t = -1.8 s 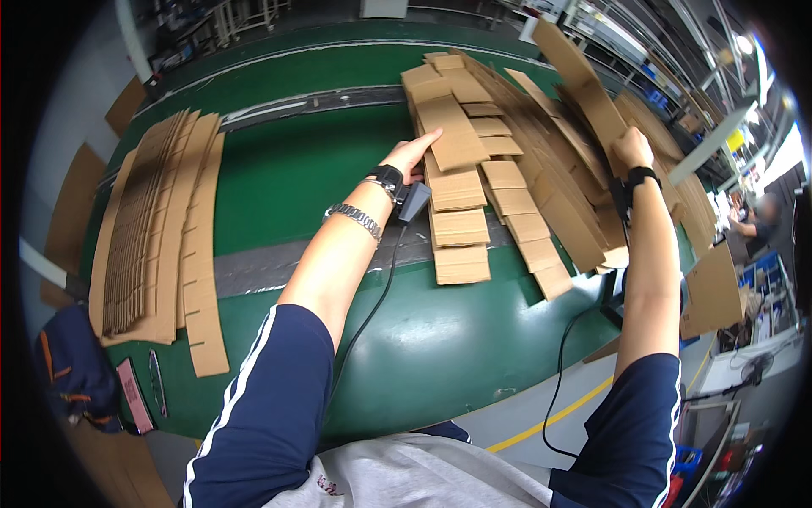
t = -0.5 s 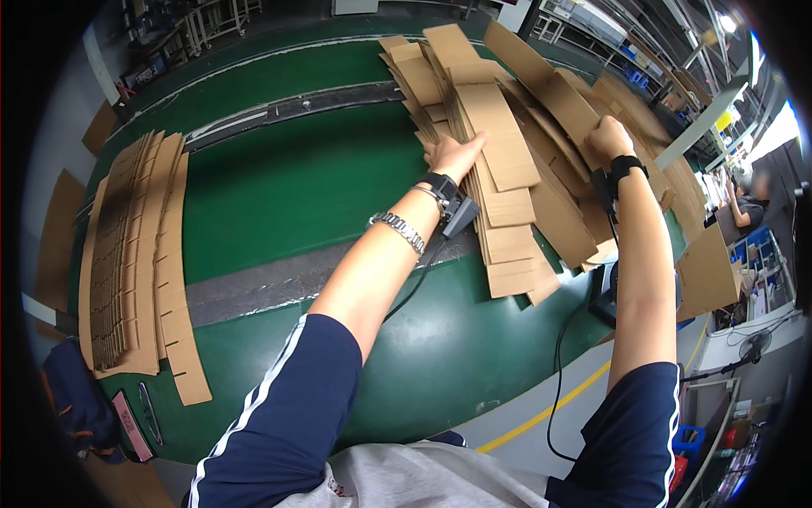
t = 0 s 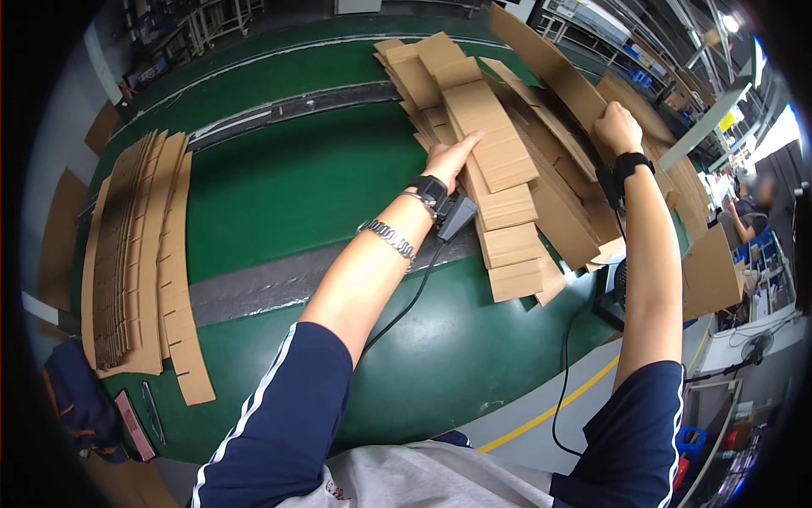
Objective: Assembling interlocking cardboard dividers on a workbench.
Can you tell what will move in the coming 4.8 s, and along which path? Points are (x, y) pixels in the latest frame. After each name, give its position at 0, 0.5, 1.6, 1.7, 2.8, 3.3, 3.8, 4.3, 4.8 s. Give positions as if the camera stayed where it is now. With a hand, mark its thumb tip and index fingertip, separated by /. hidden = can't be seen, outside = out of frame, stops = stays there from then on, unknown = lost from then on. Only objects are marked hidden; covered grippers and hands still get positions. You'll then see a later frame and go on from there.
bundle of collapsed cardboard dividers: (492, 165) (479, 162) (377, 185) (380, 185) (272, 231) (276, 232) (337, 211) (328, 204) (343, 203)
collapsed cardboard divider: (551, 277) (551, 277) (466, 200) (468, 198) (399, 241) (385, 231) (370, 242) (367, 248) (378, 247)
bunch of flat cardboard strips: (574, 91) (573, 105) (546, 120) stops
left hand: (481, 130)/(463, 148) (464, 123)/(441, 147) (345, 146)/(354, 162) (343, 140)/(358, 163) (246, 170)/(265, 171) (257, 179)/(279, 180) (302, 157)/(329, 161) (281, 160)/(312, 152) (311, 181)/(297, 156)
right hand: (599, 118)/(605, 116) (591, 136)/(605, 138) (444, 153)/(470, 158) (438, 154)/(460, 162) (429, 146)/(419, 150) (377, 154)/(389, 158) (348, 155)/(338, 165) (306, 167)/(337, 128) (347, 181)/(353, 170)

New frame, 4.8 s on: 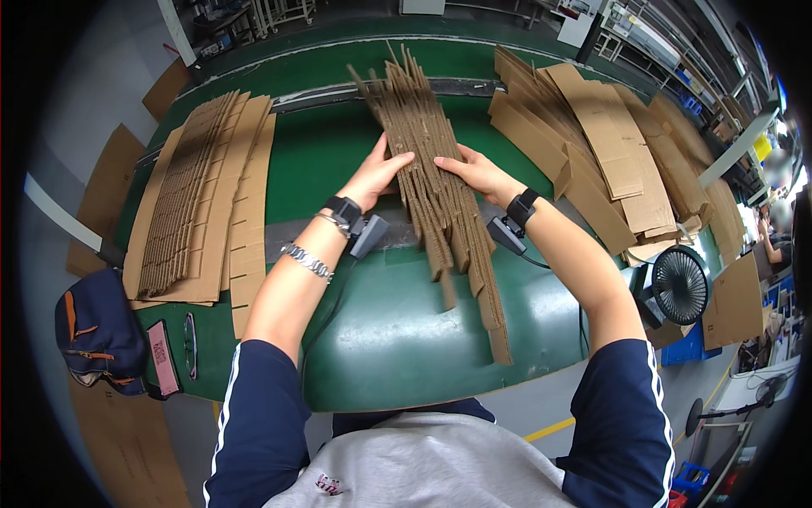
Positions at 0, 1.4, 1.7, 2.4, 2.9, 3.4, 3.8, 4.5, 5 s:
bundle of collapsed cardboard dividers: (429, 171) (443, 158) (445, 143) stops
collapsed cardboard divider: (459, 210) (467, 192) (476, 170) hidden hidden hidden hidden hidden hidden
long multi-slot cardboard strip: (250, 222) (250, 222) (250, 222) (250, 222) (250, 222) (250, 222) (250, 222) (250, 222) (230, 238)
single-slot cardboard strip: hidden hidden hidden (600, 131) (614, 107) (580, 46) (553, 72) (585, 96) (545, 110)
left hand: (403, 148)/(387, 129) (424, 131)/(411, 114) (425, 122)/(396, 115) (279, 109)/(269, 105) (211, 238)/(181, 217) (236, 220)/(222, 213) (230, 212)/(223, 210) (231, 198)/(226, 197) (274, 220)/(252, 217)
right hand: (434, 154)/(436, 148) (467, 145)/(470, 136) (472, 123)/(470, 126) (599, 147)/(622, 137) (603, 136)/(631, 127) (594, 59)/(575, 61) (585, 86)/(543, 84) (630, 144)/(573, 124) (594, 157)/(540, 143)

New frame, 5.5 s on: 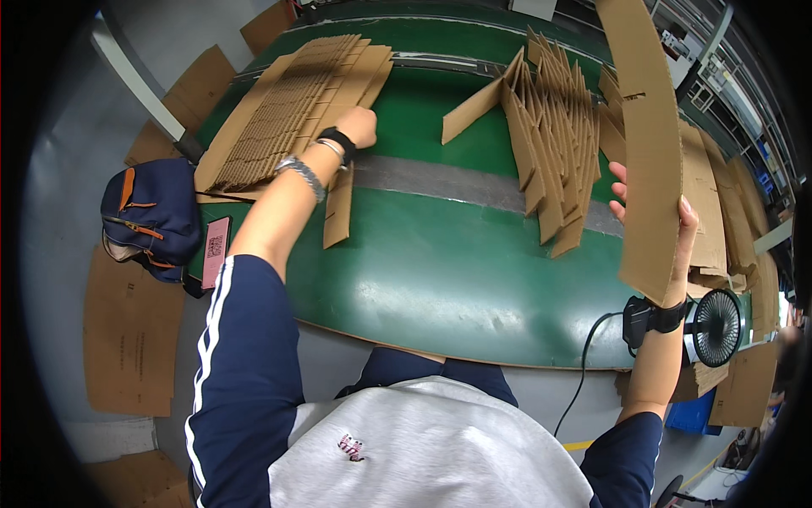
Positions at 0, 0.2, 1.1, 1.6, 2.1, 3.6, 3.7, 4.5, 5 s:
long multi-slot cardboard strip: (348, 150) (346, 159) (401, 186) (418, 255) (354, 238) (363, 226) (360, 224) (424, 209) (382, 231)
single-slot cardboard strip: (652, 133) (641, 149) (540, 176) (533, 166) (486, 193) (486, 204) (487, 203) (471, 207) (509, 199)
left hand: (363, 132)/(361, 128) (346, 126)/(346, 113) (451, 208)/(452, 188) (410, 209)/(412, 194) (424, 209)/(433, 194) (447, 216)/(460, 193) (447, 215)/(457, 205) (423, 217)/(419, 201) (450, 207)/(443, 197)
right hand: (683, 191)/(635, 161) (679, 213)/(626, 180) (580, 201)/(537, 200) (595, 225)/(534, 201) (526, 216)/(497, 214) (501, 211)/(493, 180) (505, 215)/(497, 182) (630, 153)/(636, 133) (696, 177)/(698, 177)

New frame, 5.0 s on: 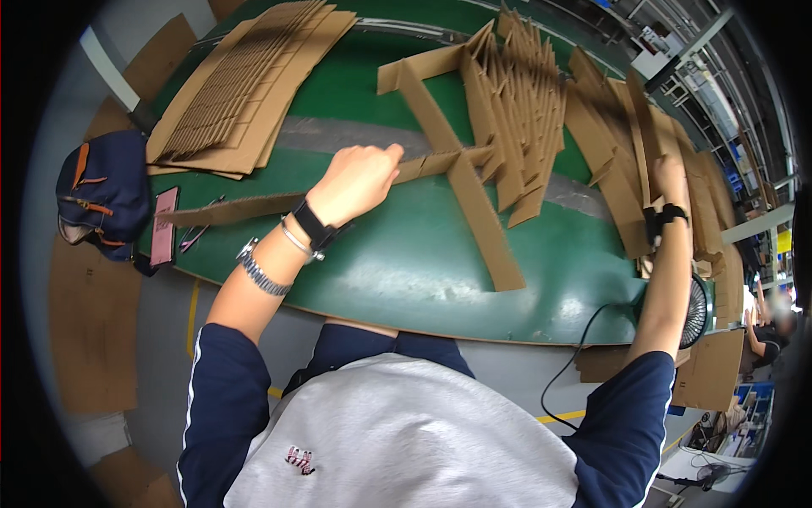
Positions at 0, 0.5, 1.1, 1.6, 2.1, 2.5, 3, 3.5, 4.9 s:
long multi-slot cardboard strip: (317, 194) (300, 205) (293, 211) (292, 211) (292, 213) (292, 212) (293, 212) (323, 206) (289, 212)
single-slot cardboard strip: (457, 165) (470, 231) hidden hidden hidden (453, 156) (451, 162) (449, 171) (464, 160)
single-slot cardboard strip: (644, 133) (434, 145) (437, 170) (433, 168) (444, 170) (431, 177) (428, 173) (417, 188) (441, 141)
left hand: (394, 173)/(387, 163) (397, 172)/(391, 168) (397, 179)/(399, 175) (397, 179)/(400, 173) (395, 180)/(402, 172) (390, 179)/(408, 168) (386, 182)/(414, 134) (382, 188)/(407, 155) (378, 185)/(375, 181)
right hand: (657, 157)/(659, 157) (506, 216)/(490, 159) (512, 262)/(496, 200) (523, 260)/(499, 202) (526, 260)/(506, 203) (506, 265)/(488, 211) (502, 270)/(481, 215) (519, 233)/(511, 195) (466, 240)/(446, 215)

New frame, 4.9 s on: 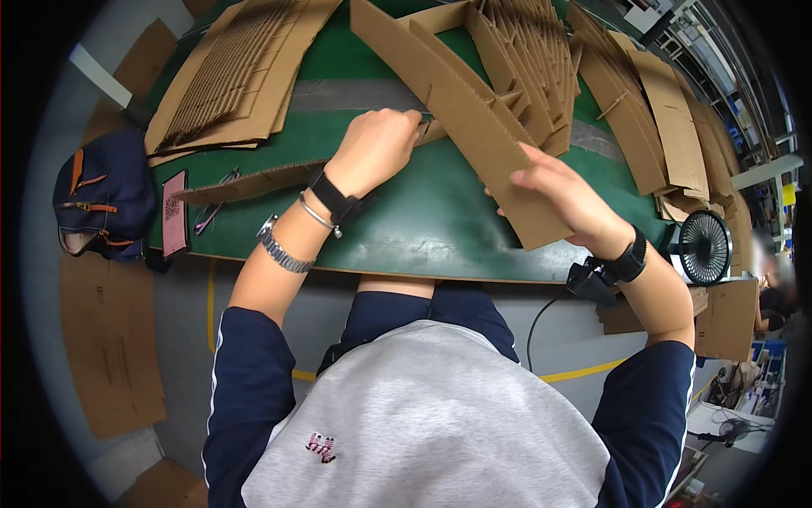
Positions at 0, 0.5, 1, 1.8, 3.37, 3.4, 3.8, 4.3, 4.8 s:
long multi-slot cardboard strip: (317, 170) (314, 168) (320, 171) (323, 174) (335, 109) (336, 104) (369, 109) (345, 123) (282, 198)
single-slot cardboard strip: (497, 104) (494, 109) (492, 111) (487, 102) (429, 113) (424, 109) (470, 100) (522, 203) (435, 51)
single-slot cardboard strip: (472, 86) (460, 92) (462, 117) (446, 94) (380, 118) (376, 113) (438, 100) (459, 149) (394, 53)
single-slot cardboard strip: (457, 112) (444, 128) (441, 130) (439, 136) (337, 134) (334, 126) (397, 112) (401, 112) hidden
single-slot cardboard strip: hidden hidden hidden hidden (669, 116) (668, 117) (669, 101) (452, 55) (367, 126)
left hand: (411, 134)/(407, 130) (409, 128)/(409, 128) (409, 133)/(419, 84) (409, 141)/(421, 82) (321, 133)/(330, 106) (315, 128)/(322, 100) (363, 125)/(353, 114) (331, 126)/(334, 117) (350, 137)/(349, 128)
right hand: (519, 175)/(490, 155) (520, 205)/(489, 131) (507, 221)/(479, 148) (465, 146)/(445, 104) (653, 125)/(669, 129) (653, 130)/(673, 132) (668, 133)/(679, 137) (526, 64)/(499, 9) (370, 127)/(387, 80)

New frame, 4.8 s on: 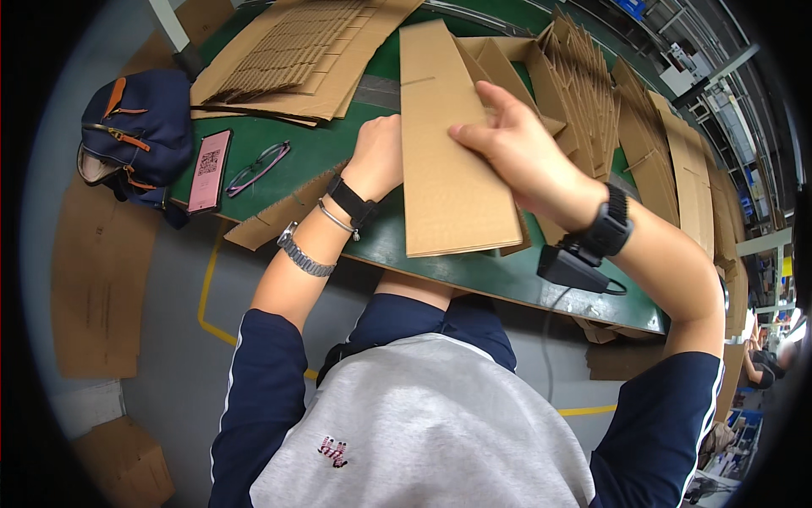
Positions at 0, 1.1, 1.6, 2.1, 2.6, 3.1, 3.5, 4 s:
long multi-slot cardboard strip: (336, 180) (410, 150) (415, 144) (428, 138) (442, 134) (435, 134) (409, 143) (399, 146)
single-slot cardboard strip: (514, 83) (537, 132) (534, 130) (539, 131) (531, 133) (525, 130) (533, 128) (532, 124)
single-slot cardboard strip: (477, 74) (509, 129) (507, 125) (511, 129) (503, 135) (495, 134) (506, 136) (499, 111)
single-slot cardboard strip: hidden (470, 102) (467, 101) (480, 128) (471, 140) (462, 138) (477, 137) (467, 99)
single-slot cardboard strip: (447, 133) (463, 144) (462, 139) (451, 148) (434, 145) (426, 145) (442, 141) hidden
single-slot cardboard strip: hidden hidden hidden hidden (684, 174) (682, 165) (653, 89) (435, 137)
left hand: (418, 139)/(418, 130) (420, 134)/(420, 120) (417, 133)/(422, 122) (420, 131)/(435, 113) (404, 140)/(434, 115) (389, 146)/(420, 112) (395, 146)/(392, 138) (393, 142)/(393, 133)
right hand: (456, 135)/(470, 97) (502, 175)/(478, 122) (501, 174)/(477, 114) (473, 193)/(454, 137) (668, 186)/(681, 191) (672, 195)/(681, 192) (675, 100)/(669, 83) (474, 165)/(458, 111)

